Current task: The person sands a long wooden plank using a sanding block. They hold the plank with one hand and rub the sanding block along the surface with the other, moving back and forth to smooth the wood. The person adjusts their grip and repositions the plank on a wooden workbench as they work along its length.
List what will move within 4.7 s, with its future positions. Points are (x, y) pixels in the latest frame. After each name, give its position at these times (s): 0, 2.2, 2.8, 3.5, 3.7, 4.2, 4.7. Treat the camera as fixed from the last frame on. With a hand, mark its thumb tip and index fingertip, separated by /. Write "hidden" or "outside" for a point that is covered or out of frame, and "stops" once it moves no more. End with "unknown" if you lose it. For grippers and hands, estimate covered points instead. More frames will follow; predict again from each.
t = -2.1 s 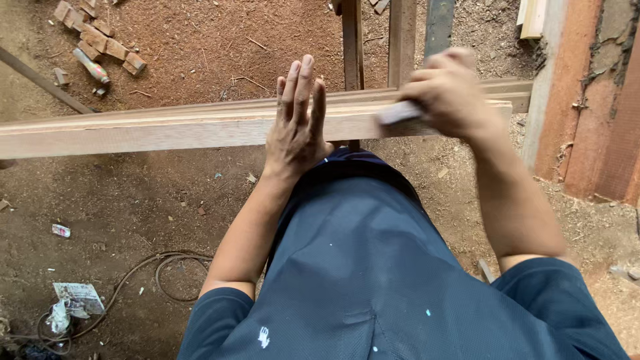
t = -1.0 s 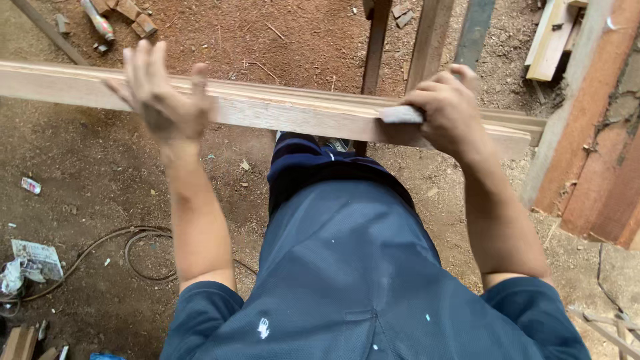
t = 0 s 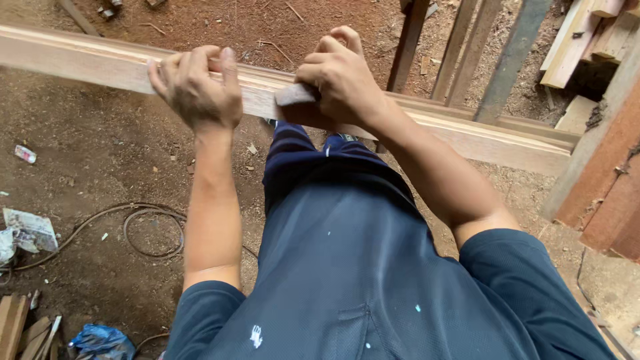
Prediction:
long wooden plank: (265, 97) (255, 105) (226, 99) (288, 125) (286, 120) (343, 132) (332, 123)
folded sandpaper sanding block: (298, 100) (319, 139) (351, 129) (333, 137) (353, 136) (269, 110) (223, 102)
left hand: (228, 46)/(221, 55) (129, 35)/(88, 36) (18, 37)/outside (42, 33)/outside (20, 32)/outside (43, 1)/(30, 2) (73, 12)/(59, 3)
right hand: (320, 81)/(312, 87) (316, 120)/(331, 124) (355, 118)/(354, 115) (352, 128)/(342, 123) (362, 125)/(358, 129) (268, 102)/(284, 106) (234, 91)/(244, 98)

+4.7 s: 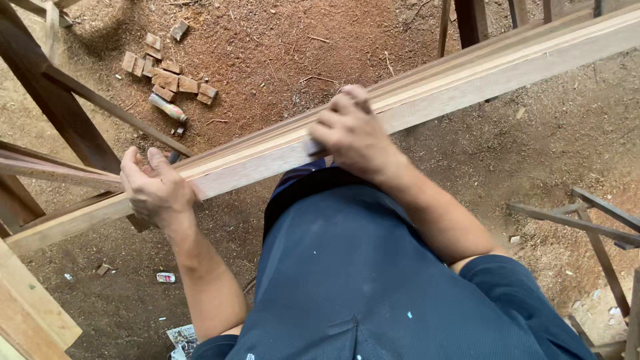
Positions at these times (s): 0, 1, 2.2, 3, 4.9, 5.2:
long wooden plank: (405, 104) (400, 101) (333, 137) (321, 131) (404, 104) (405, 107)
folded sandpaper sanding block: (318, 146) (335, 129) (178, 150) (169, 206) (515, 86) (391, 131)
left hand: (151, 153)/(133, 153) (157, 152)/(129, 147) (115, 226)/(122, 192) (105, 232)/(112, 194) (300, 172)/(289, 128) (293, 171)/(284, 127)
right hand: (324, 131)/(332, 132) (328, 118)/(332, 121) (165, 168)/(158, 160) (164, 211)/(156, 206) (513, 83)/(476, 87) (414, 130)/(396, 122)

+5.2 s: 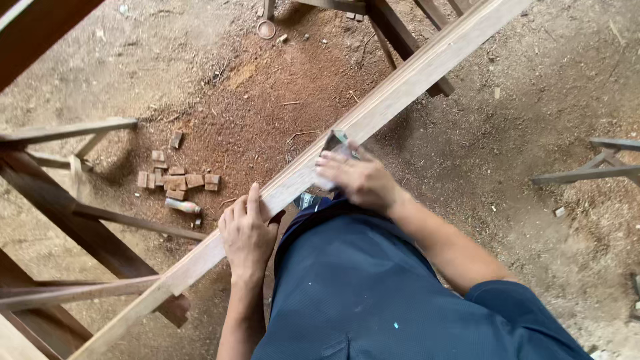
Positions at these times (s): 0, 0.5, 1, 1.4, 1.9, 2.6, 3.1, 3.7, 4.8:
long wooden plank: (355, 128) (352, 140) (342, 137) (331, 137) (328, 145) (319, 149) (323, 155) (333, 155) (337, 155)
folded sandpaper sanding block: (334, 156) (404, 99) (427, 70) (396, 68) (357, 99) (324, 138) (463, 87) (490, 74) (392, 131)
left hand: (277, 216)/(253, 183) (319, 201)/(295, 162) (318, 177)/(295, 147) (296, 184)/(268, 170) (298, 182)/(277, 160) (307, 204)/(280, 149) (320, 199)/(284, 149) (340, 181)/(323, 132) (340, 182)/(322, 133)
right hand: (353, 148)/(336, 147) (413, 93)/(394, 90) (404, 87)/(400, 65) (385, 86)/(376, 78) (355, 95)/(354, 98) (324, 126)/(314, 129) (459, 92)/(446, 91) (455, 93)/(443, 85) (401, 126)/(390, 125)

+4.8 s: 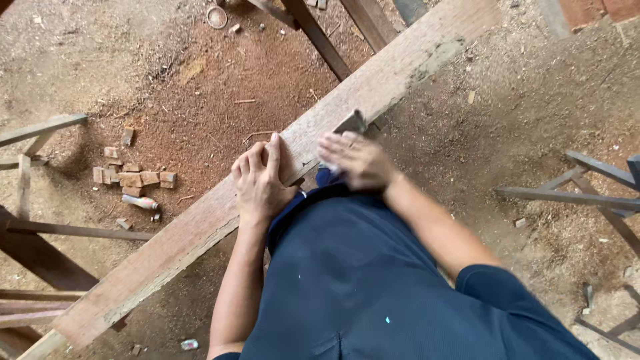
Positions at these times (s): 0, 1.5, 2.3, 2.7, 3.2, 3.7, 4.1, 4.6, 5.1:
long wooden plank: (292, 156) (287, 155) (276, 162) (273, 163) (284, 144) (307, 130) (312, 125) (312, 127) (301, 132)
folded sandpaper sanding block: (345, 133) (392, 81) (446, 51) (430, 61) (451, 42) (467, 4) (478, 6) (501, 1) (463, 13)
left hand: (298, 183)/(274, 134) (295, 184)/(272, 132) (292, 186)/(267, 140) (289, 192)/(261, 144) (274, 195)/(242, 141) (346, 146)/(320, 83) stops
right hand: (353, 128)/(344, 126) (379, 105)/(370, 95) (396, 75)/(393, 64) (406, 67)/(408, 55) (420, 64)/(411, 54) (456, 6)/outside (461, 20)/outside (521, 2)/outside outside

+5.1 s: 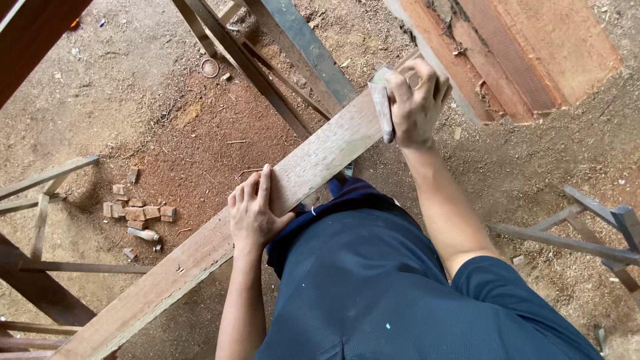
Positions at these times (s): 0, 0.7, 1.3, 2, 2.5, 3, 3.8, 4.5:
long wooden plank: (245, 212) (239, 219) (246, 212) (258, 202) (249, 212) (247, 214) (239, 213) (246, 205)
folded sandpaper sanding block: (384, 102) (380, 103) (403, 103) (394, 102) (331, 119) (341, 106) (339, 136) (261, 217)
left hand: (294, 217)/(264, 166) (297, 215)/(265, 164) (297, 218)/(266, 167) (294, 216)/(264, 167) (297, 216)/(266, 166) (300, 209)/(267, 160) (221, 225)/(191, 208) (214, 220)/(210, 214)
right hand: (383, 80)/(391, 85) (370, 145)/(373, 93) (398, 108)/(393, 87) (394, 118)/(392, 88) (347, 128)/(340, 112) (336, 139)/(329, 107) (330, 149)/(323, 116) (269, 219)/(254, 199)

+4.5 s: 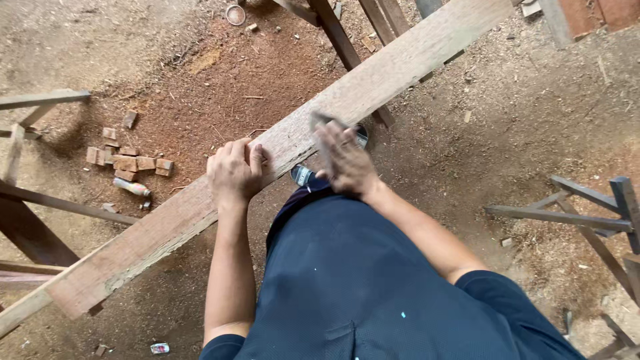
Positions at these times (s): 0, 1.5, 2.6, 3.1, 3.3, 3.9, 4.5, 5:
long wooden plank: (292, 138) (289, 143) (290, 142) (303, 139) (303, 138) (304, 140) (307, 133) (294, 146)
folded sandpaper sanding block: (328, 138) (378, 84) (314, 128) (374, 100) (357, 96) (378, 97) (305, 129) (298, 148)
left hand: (257, 146)/(247, 143) (236, 141)/(232, 124) (240, 135)/(236, 125) (240, 135)/(243, 132) (244, 136)/(245, 133) (244, 138)/(248, 142) (256, 143)/(252, 135) (310, 162)/(301, 153)
right hand: (332, 144)/(330, 114) (358, 104)/(356, 78) (337, 146)/(332, 114) (347, 126)/(358, 86) (351, 116)/(353, 91) (371, 105)/(381, 74) (309, 185)/(300, 133) (332, 164)/(323, 149)

